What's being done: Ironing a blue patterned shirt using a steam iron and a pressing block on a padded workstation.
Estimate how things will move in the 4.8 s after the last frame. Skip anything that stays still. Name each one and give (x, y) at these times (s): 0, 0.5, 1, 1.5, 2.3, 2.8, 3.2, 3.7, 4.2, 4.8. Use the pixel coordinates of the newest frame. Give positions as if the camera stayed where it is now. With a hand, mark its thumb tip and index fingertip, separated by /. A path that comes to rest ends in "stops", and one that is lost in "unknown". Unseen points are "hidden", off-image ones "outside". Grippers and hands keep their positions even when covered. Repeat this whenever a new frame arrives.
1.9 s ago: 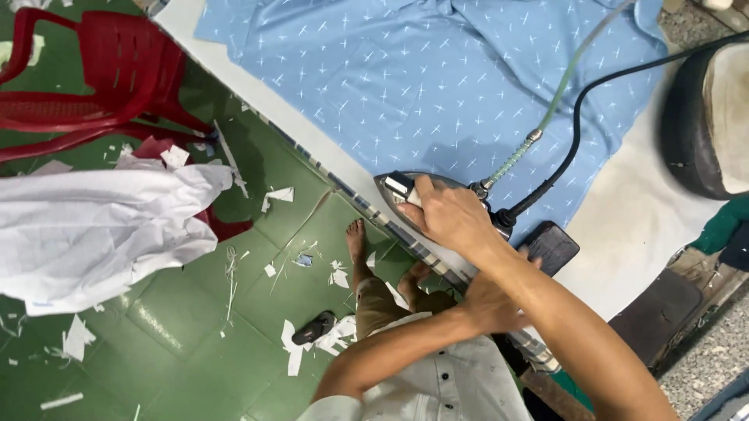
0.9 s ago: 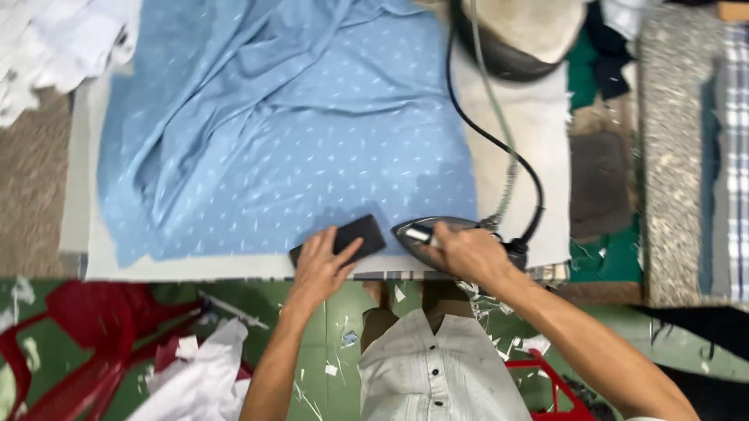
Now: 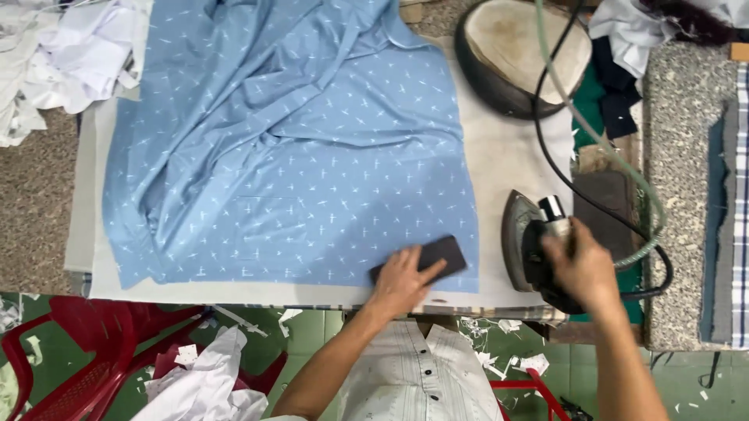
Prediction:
steam iron: (541, 249) (375, 229) (299, 204) (367, 206) (546, 237) (546, 232) (445, 243) (340, 264) (431, 272) (644, 282)
black rectangular pressing block: (419, 264) (210, 203) (177, 181) (216, 184) (441, 221) (403, 210) (249, 236) (230, 243) (260, 243) (530, 257)
left hand: (430, 281)/(444, 258) (283, 210)/(270, 187) (267, 198)/(263, 180) (272, 199)/(257, 178) (437, 238)/(453, 218) (397, 223)/(391, 198) (280, 238)/(267, 217) (268, 238)/(263, 219) (279, 240)/(266, 219) (479, 259)/(477, 228)
right hand: (541, 244)/(565, 225) (391, 222)/(412, 200) (299, 191)/(328, 194) (377, 189)/(400, 196) (546, 207)/(565, 209) (545, 254)/(569, 216) (428, 249)/(436, 212) (308, 272)/(325, 257) (393, 271)/(414, 264) (605, 250)/(624, 254)

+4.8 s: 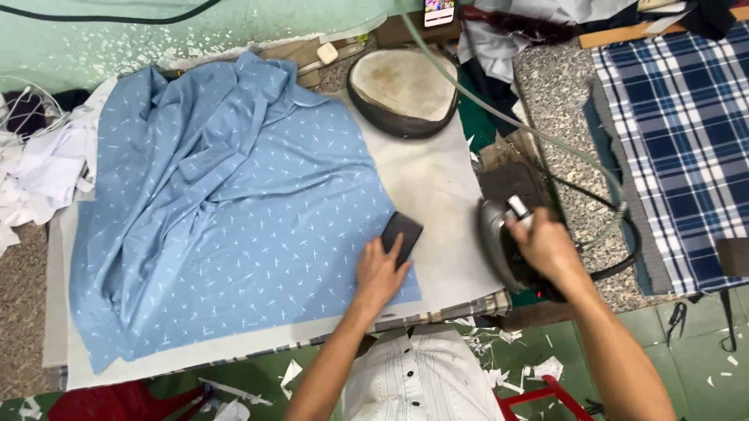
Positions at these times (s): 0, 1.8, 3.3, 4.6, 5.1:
steam iron: (515, 246) hidden (525, 214) stops
black rectangular pressing block: (394, 244) (423, 217) stops
blue patterned shirt: (234, 210) (254, 195) (233, 203) (232, 223) (234, 214)
round pressing pad with cream top: (403, 91) hidden (149, 347) hidden hidden
left hand: (409, 266)/(400, 238) (119, 323)/(82, 321) (70, 319)/(73, 311) (81, 342)/(59, 328) (157, 283)/(157, 256)

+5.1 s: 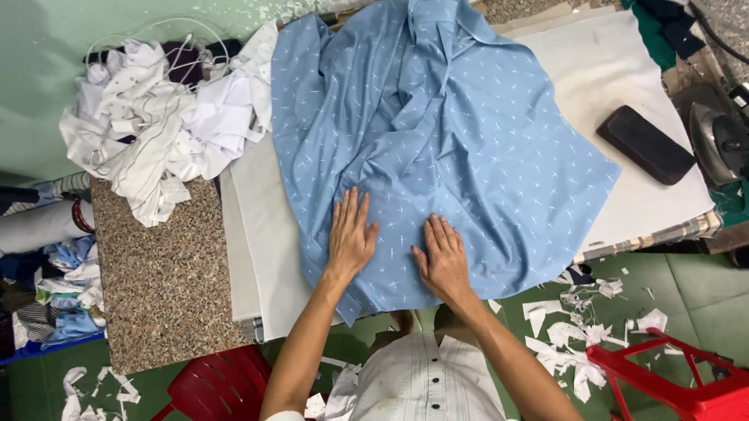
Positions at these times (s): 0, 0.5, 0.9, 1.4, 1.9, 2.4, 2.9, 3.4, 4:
steam iron: (722, 140) (722, 140) (722, 140) (732, 139) (737, 131) (436, 226) (429, 279) (416, 205) (420, 252)
black rectangular pressing block: (646, 144) (646, 144) (642, 153) (574, 200) (418, 351) (315, 369) (303, 377) (323, 385) (326, 378)
left hand: (379, 223)/(372, 196) (434, 226)/(428, 195) (628, 210)/(643, 161) (590, 214)/(580, 203) (427, 362)/(425, 326) (325, 380)/(335, 345) (311, 386)/(322, 356) (332, 395)/(337, 360) (330, 393)/(332, 360)
right hand: (413, 247)/(425, 223) (580, 179)/(601, 157) (645, 184)/(652, 140) outside (731, 113)/(744, 106) (418, 222)/(436, 206) (397, 301)/(416, 277) (378, 204)/(395, 184) (387, 266)/(401, 243)

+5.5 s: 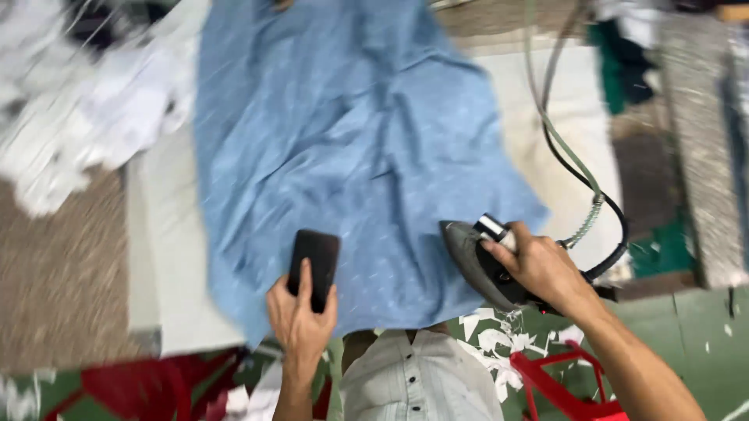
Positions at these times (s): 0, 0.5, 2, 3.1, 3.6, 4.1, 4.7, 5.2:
steam iron: (494, 264) (576, 154) (573, 153) (573, 153) (573, 153) (573, 153) (571, 176) (569, 253)
black rectangular pressing block: (312, 269) (320, 251) (153, 275) stops
blue patterned shirt: (357, 164) (357, 164) (358, 182) (343, 161) (338, 191) (337, 177) stops
left hand: (330, 288)/(304, 262) (337, 266)/(313, 243) (228, 303)/(238, 273) (215, 294)/(225, 267) (208, 317)/(197, 308) (339, 304)/(332, 270) (419, 277)/(395, 246) (346, 272)/(313, 245)
right hand: (487, 246)/(509, 234) (575, 122)/(592, 123) (358, 335)/(359, 335) (355, 260)/(353, 238) (438, 353)/(449, 323) (431, 249)/(437, 235) (572, 158)/(588, 156) (558, 236)/(571, 216)

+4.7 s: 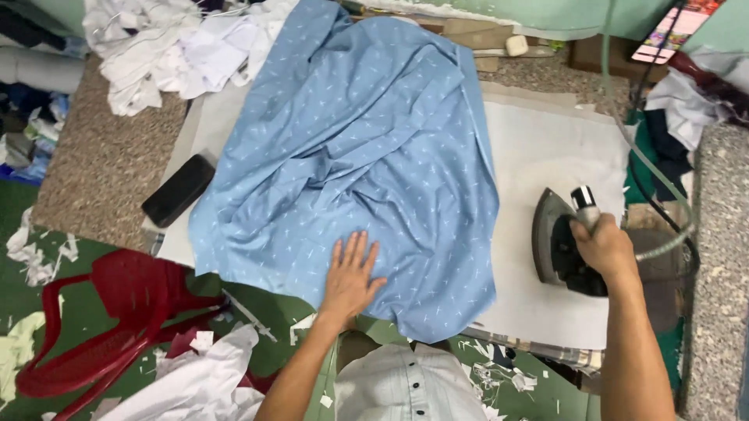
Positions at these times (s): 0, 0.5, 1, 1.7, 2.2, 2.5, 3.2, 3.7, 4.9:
steam iron: (571, 242) (534, 306) (326, 260) (336, 255) (392, 284) (412, 284) (321, 238) (378, 264) (392, 255)
left hand: (388, 278)/(378, 242) (325, 246)/(307, 212) (304, 277)/(269, 231) (306, 282)/(263, 232) (310, 270)/(273, 223) (316, 244)/(296, 205) (363, 300)/(311, 262) (289, 271)/(266, 231) (309, 255)/(291, 203)
right hand: (575, 224)/(595, 230) (526, 284)/(550, 273) (304, 257)/(325, 238) (311, 250)/(336, 239) (377, 276)/(400, 268) (398, 276)/(423, 259) (307, 239)/(330, 228) (364, 259)/(385, 244) (378, 243)/(404, 233)

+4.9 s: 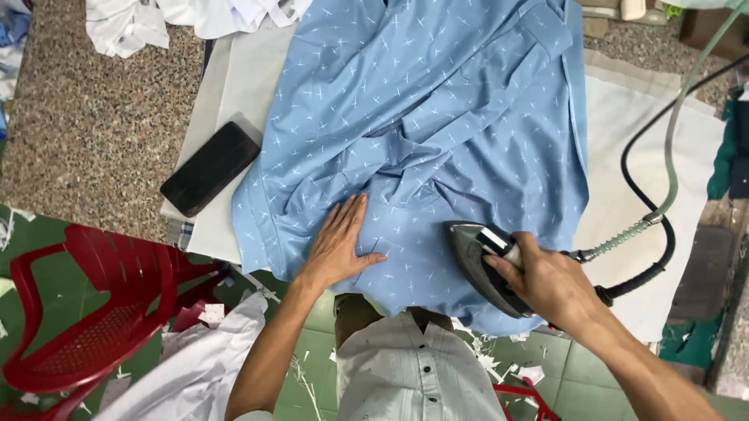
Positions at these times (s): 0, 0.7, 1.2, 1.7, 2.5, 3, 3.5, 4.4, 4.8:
steam iron: (497, 269) (429, 252) (503, 293) (646, 261) (651, 235) stops
blue patterned shirt: (421, 146) (421, 146) (421, 146) (421, 146) (421, 146) (431, 167) (457, 137) (443, 161) (443, 161)
left hand: (387, 259)/(364, 197) (378, 270)/(365, 197) (381, 268)/(370, 202) (479, 268)/(456, 223) (259, 252)/(219, 252) (256, 270)/(249, 263) (201, 142)/(210, 98) (224, 248)/(195, 238) (431, 271)/(411, 232)
right hand: (489, 259)/(511, 244) (414, 251)/(435, 237) (502, 283)/(519, 273) (665, 238)/(681, 240) (528, 325)/(525, 327) (451, 333)/(459, 318) (598, 322)/(590, 330) (537, 321)/(556, 323) (671, 228)/(701, 221)

